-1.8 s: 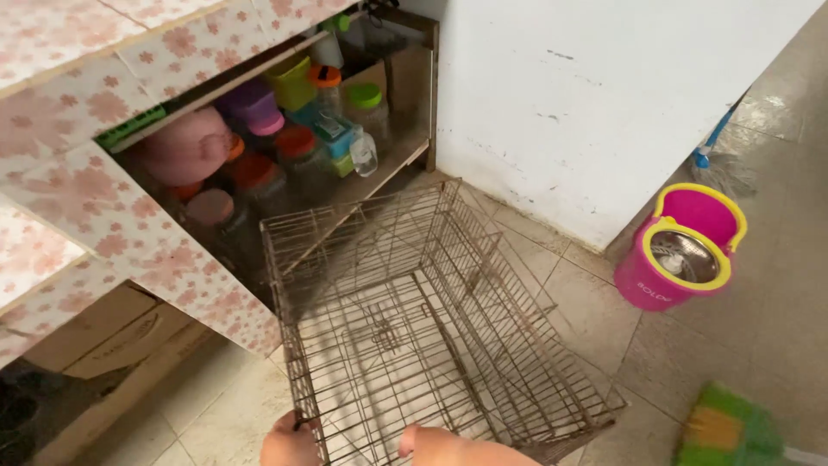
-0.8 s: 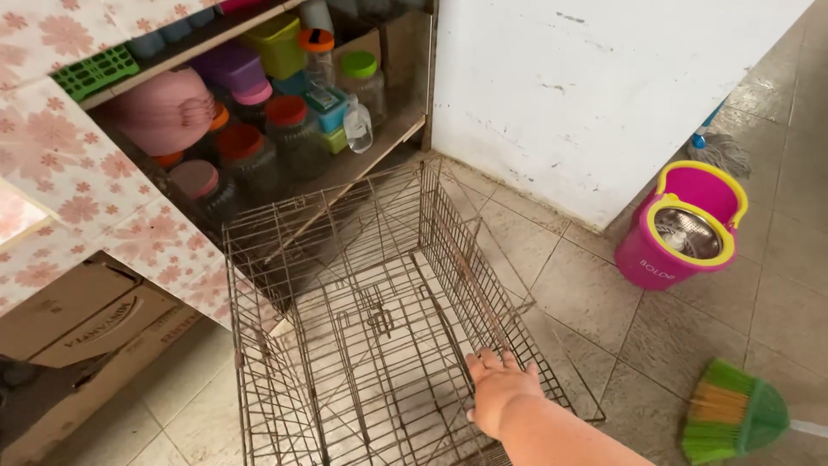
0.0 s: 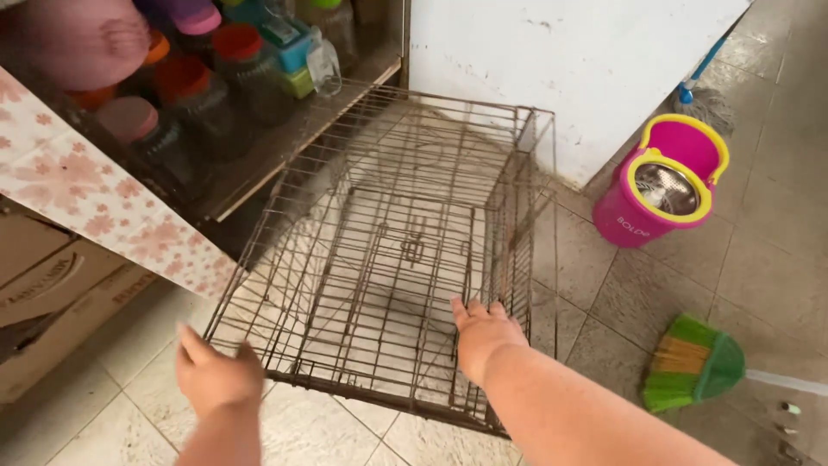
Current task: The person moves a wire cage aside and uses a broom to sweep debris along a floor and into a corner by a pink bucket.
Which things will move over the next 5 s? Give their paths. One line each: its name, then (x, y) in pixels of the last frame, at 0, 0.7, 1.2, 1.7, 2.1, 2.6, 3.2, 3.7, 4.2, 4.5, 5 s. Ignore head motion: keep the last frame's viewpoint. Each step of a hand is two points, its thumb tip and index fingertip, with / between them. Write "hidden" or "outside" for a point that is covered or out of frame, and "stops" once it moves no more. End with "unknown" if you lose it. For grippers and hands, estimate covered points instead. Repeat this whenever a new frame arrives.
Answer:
rusty wire cage: (395, 259) (401, 254) (622, 225) stops
green broom with white handle: (718, 368) (718, 368) (718, 368) (718, 368) (718, 368) (718, 368) outside hidden hidden hidden hidden
left hand: (257, 342)/(189, 327) (288, 339)/(240, 325) (320, 380)/(319, 367) (668, 273)/(637, 249) outside outside outside outside unknown
right hand: (487, 361)/(459, 296) (446, 356)/(420, 291) (523, 375)/(512, 347) outside outside unknown

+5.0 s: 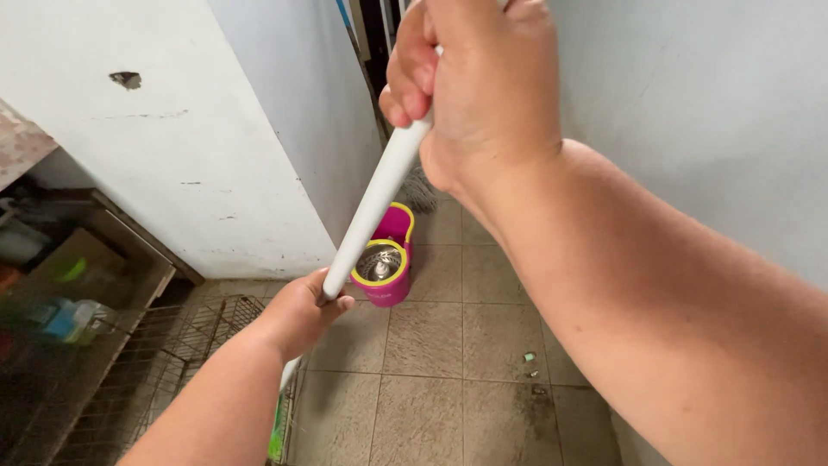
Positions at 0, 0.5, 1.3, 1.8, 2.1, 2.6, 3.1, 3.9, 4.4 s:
green broom with white handle: (339, 274) (355, 268) (338, 257) (334, 263) (338, 281) (345, 290) (336, 215) (348, 250) (339, 248)
left hand: (347, 306)/(345, 286) (366, 299)/(365, 287) (339, 289)/(342, 274) (333, 295)/(335, 282) (340, 311)/(341, 298) (336, 316)/(334, 300) (333, 250)/(336, 226) (348, 282)/(351, 260) (330, 276)/(334, 266)
right hand: outside/(444, 67) outside/(418, 36) outside/(381, 73) outside/(371, 84) (324, 75)/(360, 129) (371, 93)/(407, 151) outside (387, 49)/(419, 116) (393, 55)/(419, 115)

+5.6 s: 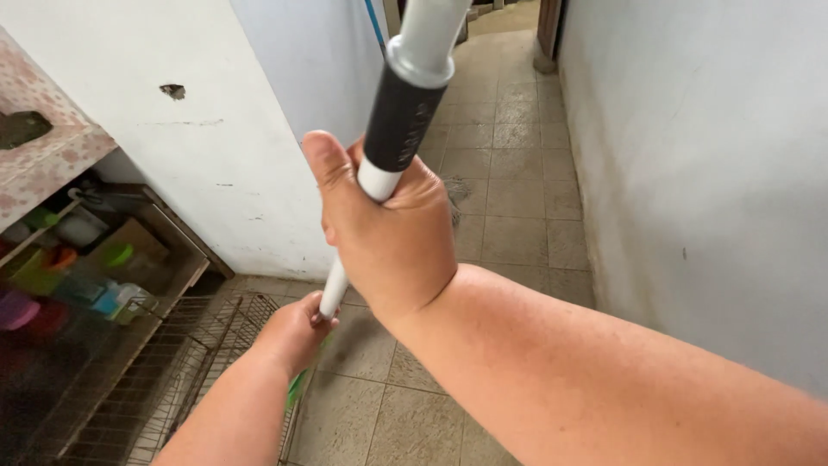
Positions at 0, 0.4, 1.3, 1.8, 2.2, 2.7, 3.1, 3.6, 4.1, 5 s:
green broom with white handle: (333, 298) (339, 284) (339, 310) (336, 313) (331, 319) (339, 313) (334, 319) (344, 299) (333, 318) (321, 316)
left hand: (338, 322)/(337, 310) (338, 300)/(344, 291) (338, 332)/(345, 317) (336, 330)/(341, 317) (329, 343)/(332, 334) (335, 324)/(337, 318) (334, 332)/(339, 323) (336, 299)/(341, 294) (332, 341)/(341, 321) (326, 332)/(329, 313)
right hand: (309, 142)/(344, 190) (319, 89)/(352, 163) (303, 124)/(335, 195) (306, 129)/(333, 195) (323, 137)/(347, 187) (339, 152)/(360, 200) (336, 160)/(358, 203) (333, 153)/(361, 214) (298, 152)/(326, 213) (298, 160)/(335, 228)

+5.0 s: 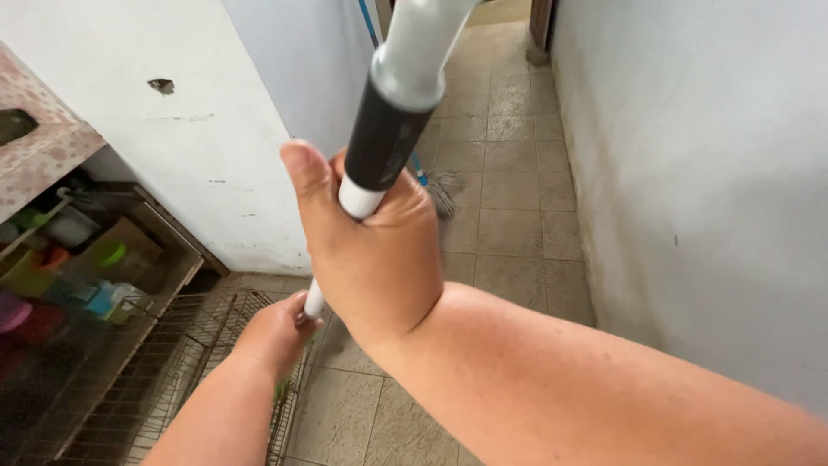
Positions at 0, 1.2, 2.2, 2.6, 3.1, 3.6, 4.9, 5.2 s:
green broom with white handle: (314, 303) (329, 316) (278, 442) (307, 433) (357, 402) (327, 449) (338, 433) (355, 441)
left hand: (321, 322)/(324, 303) (308, 316)/(325, 328) (330, 399)/(332, 387) (336, 390)/(337, 376) (344, 399)/(345, 378) (344, 406)/(347, 383) (331, 401)/(336, 384) (349, 402)/(355, 378)
right hand: (283, 137)/(324, 207) (313, 177)/(348, 212) outside outside outside outside outside outside

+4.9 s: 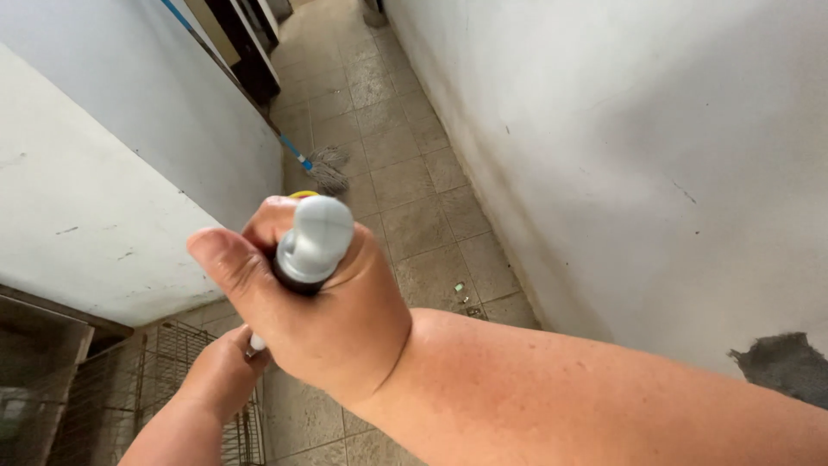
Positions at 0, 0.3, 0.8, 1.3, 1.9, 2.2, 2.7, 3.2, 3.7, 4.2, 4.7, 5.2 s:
green broom with white handle: (259, 340) (267, 328) (249, 349) (265, 347) (253, 321) (280, 340) (277, 346) (278, 269) (268, 233) (309, 370) (286, 321) (265, 343)
left hand: (268, 356)/(269, 343) (280, 343)/(280, 325) (264, 354)/(253, 329) (276, 361)/(274, 343) (263, 345)/(255, 326) (285, 367)/(281, 350) (288, 373)/(291, 350) (283, 339)/(291, 323) (288, 341)/(300, 328) (317, 352)/(319, 342) (313, 346)/(315, 322) (290, 353)/(285, 338)
right hand: (185, 248)/(259, 303) (203, 195)/(280, 271) (174, 253)/(246, 299) (190, 209)/(255, 270) (172, 201)/(256, 273) (223, 177)/(291, 236) (197, 203)/(257, 254) (164, 244)/(229, 294) (142, 199)/(225, 271) (132, 247)/(216, 276) (196, 320)/(239, 322) (163, 270)/(220, 287)

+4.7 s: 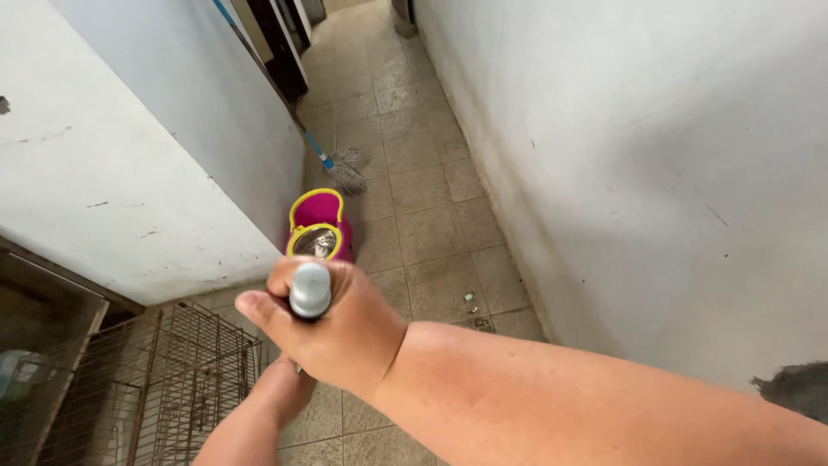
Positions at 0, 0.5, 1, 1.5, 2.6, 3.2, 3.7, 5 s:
green broom with white handle: (308, 311) (287, 330) (305, 282) (334, 306) (325, 299) (298, 383) (322, 280) (233, 171)
left hand: (329, 339)/(331, 315) (305, 343)/(301, 328) (320, 305)/(315, 292) (352, 319)/(348, 307) (353, 329)/(343, 322) (323, 415)/(309, 409) (342, 308)/(330, 297) (278, 215)/(271, 205)
right hand: (232, 300)/(270, 306) (210, 247)/(259, 270) (214, 155)/(283, 198) (248, 214)/(287, 227) (143, 46)/(239, 108) (233, 277)/(286, 278) (190, 20)/(284, 87) (107, 3)/(163, 30)

